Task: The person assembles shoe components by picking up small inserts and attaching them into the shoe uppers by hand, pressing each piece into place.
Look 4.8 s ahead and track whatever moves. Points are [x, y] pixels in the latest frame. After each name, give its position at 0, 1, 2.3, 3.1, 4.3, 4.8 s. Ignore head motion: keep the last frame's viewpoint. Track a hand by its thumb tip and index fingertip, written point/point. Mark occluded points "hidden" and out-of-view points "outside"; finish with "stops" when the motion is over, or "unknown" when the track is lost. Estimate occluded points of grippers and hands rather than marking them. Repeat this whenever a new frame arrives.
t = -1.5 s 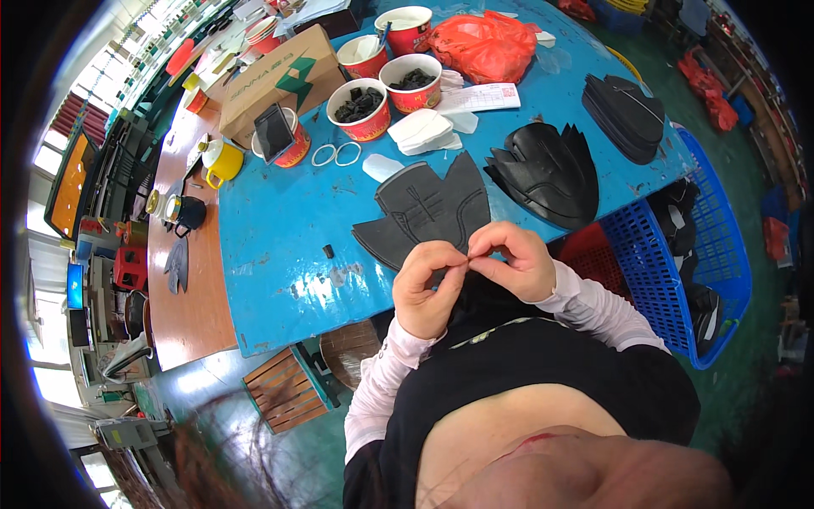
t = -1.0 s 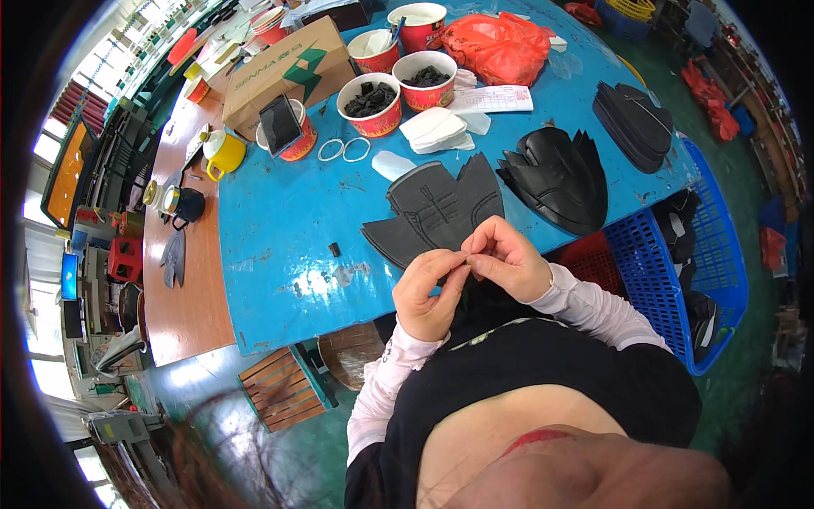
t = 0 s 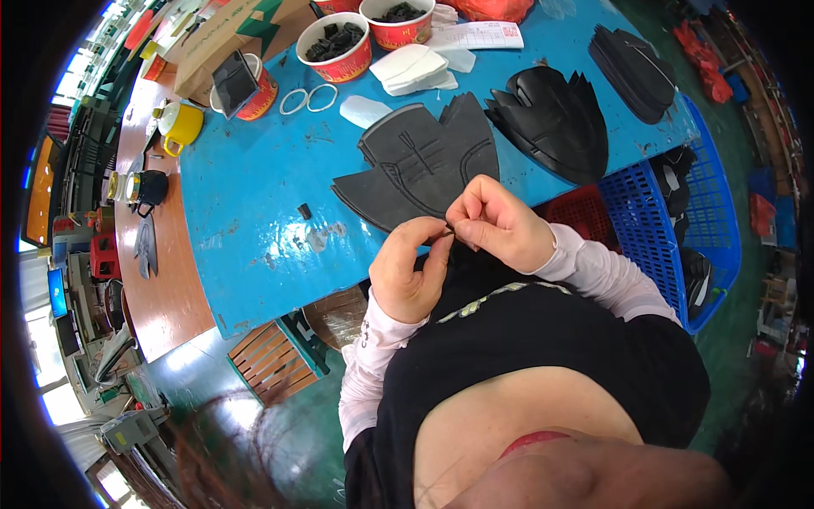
thin bunch of small black insert strips: [450, 229] hidden [429, 212] [437, 221] [460, 227] [468, 224]
left hand: [440, 237]/[434, 223] [418, 226]/[424, 212] [427, 222]/[414, 211] [435, 233]/[424, 225] [453, 233]/[448, 220] [457, 230]/[452, 217]
right hand: [460, 231]/[472, 216] [457, 164]/[466, 151] [440, 219]/[452, 193] [448, 223]/[461, 208] [595, 207]/[591, 201] [485, 231]/[487, 215]

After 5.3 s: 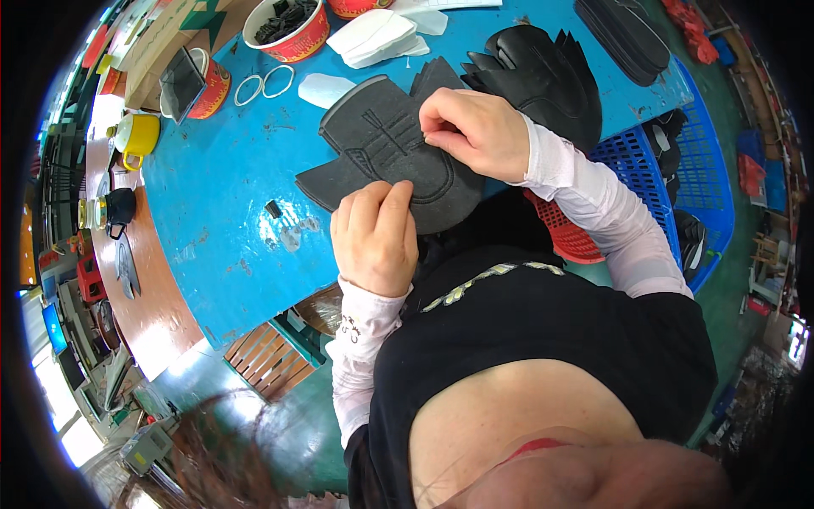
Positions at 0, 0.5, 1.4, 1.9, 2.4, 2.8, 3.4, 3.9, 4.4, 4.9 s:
thick bunch of small black insert strips: [272, 209] [272, 209] [272, 209] [272, 209] [272, 209] [272, 209] [272, 209] [272, 209] [277, 205] [389, 215]
left hand: [396, 204]/[404, 183] [408, 174]/[409, 150] [421, 219]/[414, 213] [400, 202]/[393, 186] [401, 187]/[391, 162] [390, 190]/[380, 162] [415, 167]/[407, 145] [416, 172]/[408, 146] [274, 212]/[260, 201] [400, 230]/[381, 199]
right hand: [432, 136]/[434, 123] [422, 130]/[424, 119] [435, 213]/[429, 195] [404, 150]/[401, 144] [413, 155]/[408, 145] [427, 153]/[406, 149] [453, 135]/[425, 129] [454, 133]/[430, 125] [455, 127]/[436, 118] [411, 213]/[403, 195]

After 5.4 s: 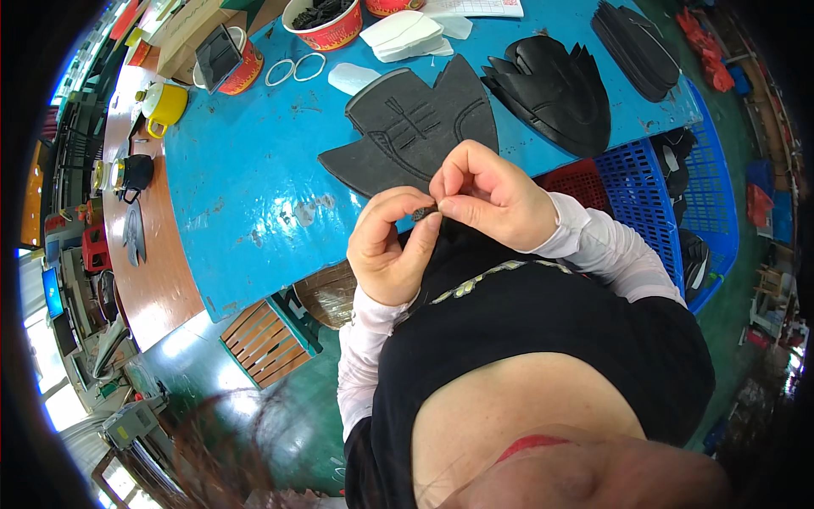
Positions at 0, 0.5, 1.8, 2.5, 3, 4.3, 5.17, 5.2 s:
thick bunch of small black insert strips: [425, 211] [388, 199] [402, 190] [415, 196] [432, 194] hidden hidden hidden
left hand: [432, 218]/[420, 204] [390, 195]/[387, 177] [404, 181]/[404, 170] [411, 190]/[412, 176] [424, 194]/[428, 179] [428, 162]/[428, 149] [394, 165]/[395, 143] [395, 165]/[397, 142]
right hand: [444, 205]/[448, 186] [440, 121]/[441, 116] [433, 157]/[450, 138] [444, 115]/[453, 103] [442, 103]/[451, 94] [460, 116]/[445, 108] [429, 102]/[432, 90] [430, 104]/[432, 93]

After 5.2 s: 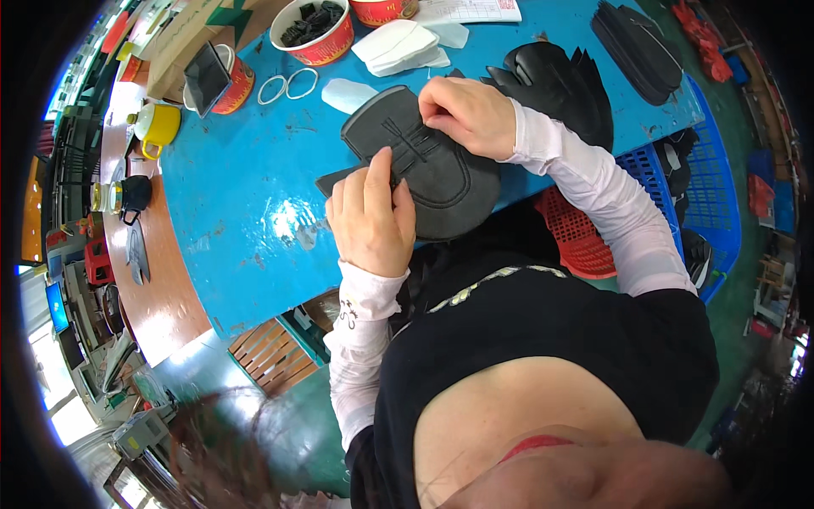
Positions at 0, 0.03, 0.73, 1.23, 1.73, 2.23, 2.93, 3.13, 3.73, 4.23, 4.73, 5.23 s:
thick bunch of small black insert strips: hidden hidden hidden [424, 221] [423, 228] [434, 235] hidden hidden hidden [412, 227] [421, 231] hidden
left hand: [398, 190]/[398, 168] [399, 190]/[399, 168] [411, 169]/[414, 143] [427, 229]/[417, 204] [432, 241]/[413, 231] [439, 243]/[426, 227] [388, 205]/[386, 190] [385, 191]/[386, 168] [380, 184]/[378, 162] [423, 235]/[400, 225] [424, 238]/[404, 223] [393, 209]/[390, 191]
right hand: [430, 123]/[432, 112] [431, 125]/[433, 114] [449, 131]/[431, 125] [448, 223]/[442, 209] [438, 237]/[438, 223] [444, 238]/[449, 217] [415, 145]/[411, 142] [413, 147]/[408, 143] [432, 146]/[418, 140] [435, 230]/[432, 218] [444, 221]/[451, 204] [422, 153]/[418, 152]

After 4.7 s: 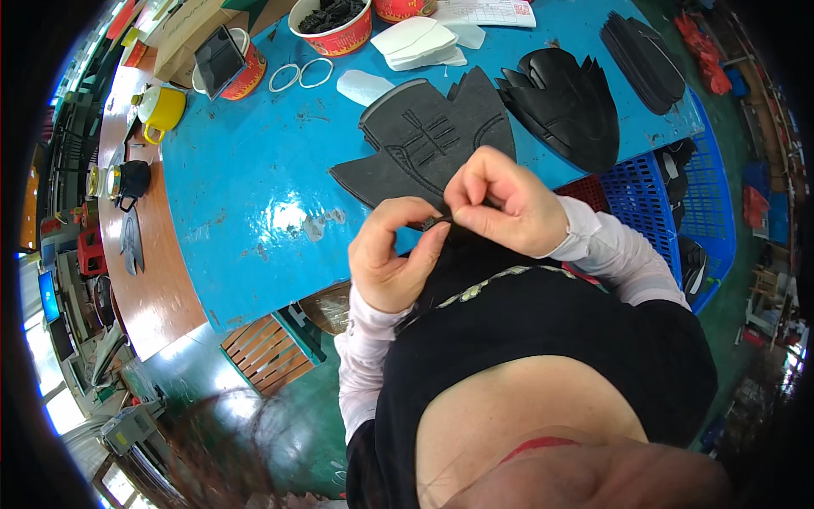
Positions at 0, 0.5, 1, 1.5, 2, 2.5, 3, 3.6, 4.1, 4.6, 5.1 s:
black shoe upper: [429, 140] [429, 140] [429, 140] [429, 140] [429, 140] [434, 147] [563, 109] stops
thick bunch of small black insert strips: [436, 221] hidden hidden hidden hidden [363, 251] [419, 218] [448, 220] [419, 225] [426, 221] [433, 218]
left hand: [438, 228]/[420, 212] [404, 199]/[403, 179] [407, 186]/[412, 159] [392, 191]/[406, 160] [405, 191]/[412, 167] [372, 252]/[357, 234] [421, 229]/[405, 195] [449, 232]/[433, 213] [417, 223]/[422, 209] [423, 194]/[430, 165] unknown
right hand: [461, 212]/[469, 195] [436, 143]/[433, 141] [442, 155]/[437, 151] [479, 167]/[458, 153] [455, 167]/[439, 154] [473, 201]/[473, 200] [613, 138]/[612, 141] [471, 221]/[472, 214] [481, 187]/[496, 172] [452, 128]/[456, 119] [468, 132]/[458, 127]

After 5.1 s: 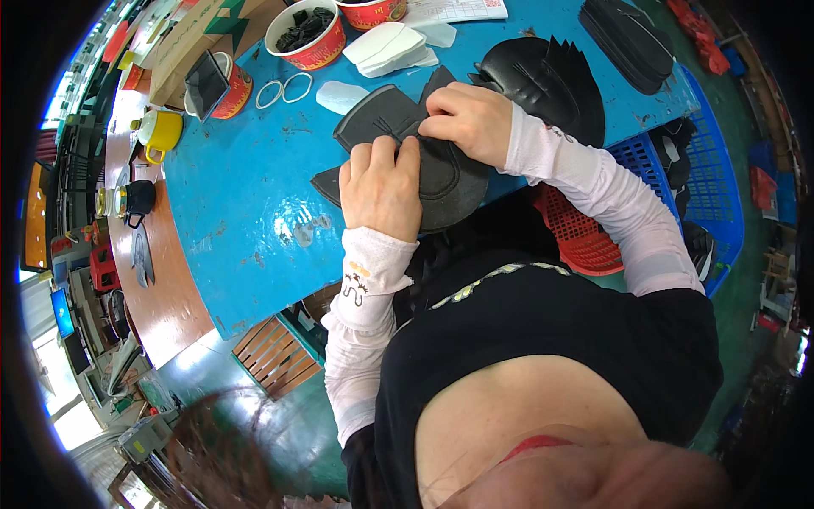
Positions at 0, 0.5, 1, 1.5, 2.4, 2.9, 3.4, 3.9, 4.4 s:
thick bunch of small black insert strips: [406, 217] [412, 213] [414, 221] [384, 206] [390, 220] [396, 219] [403, 217] [411, 216] hidden
right hand: [442, 130]/[431, 127] [432, 210]/[426, 200] [434, 221]/[433, 208] [406, 145]/[406, 136] [425, 184]/[437, 171] [406, 148]/[407, 142] [421, 150]/[413, 149] [428, 222]/[425, 210] [448, 201]/[459, 176]

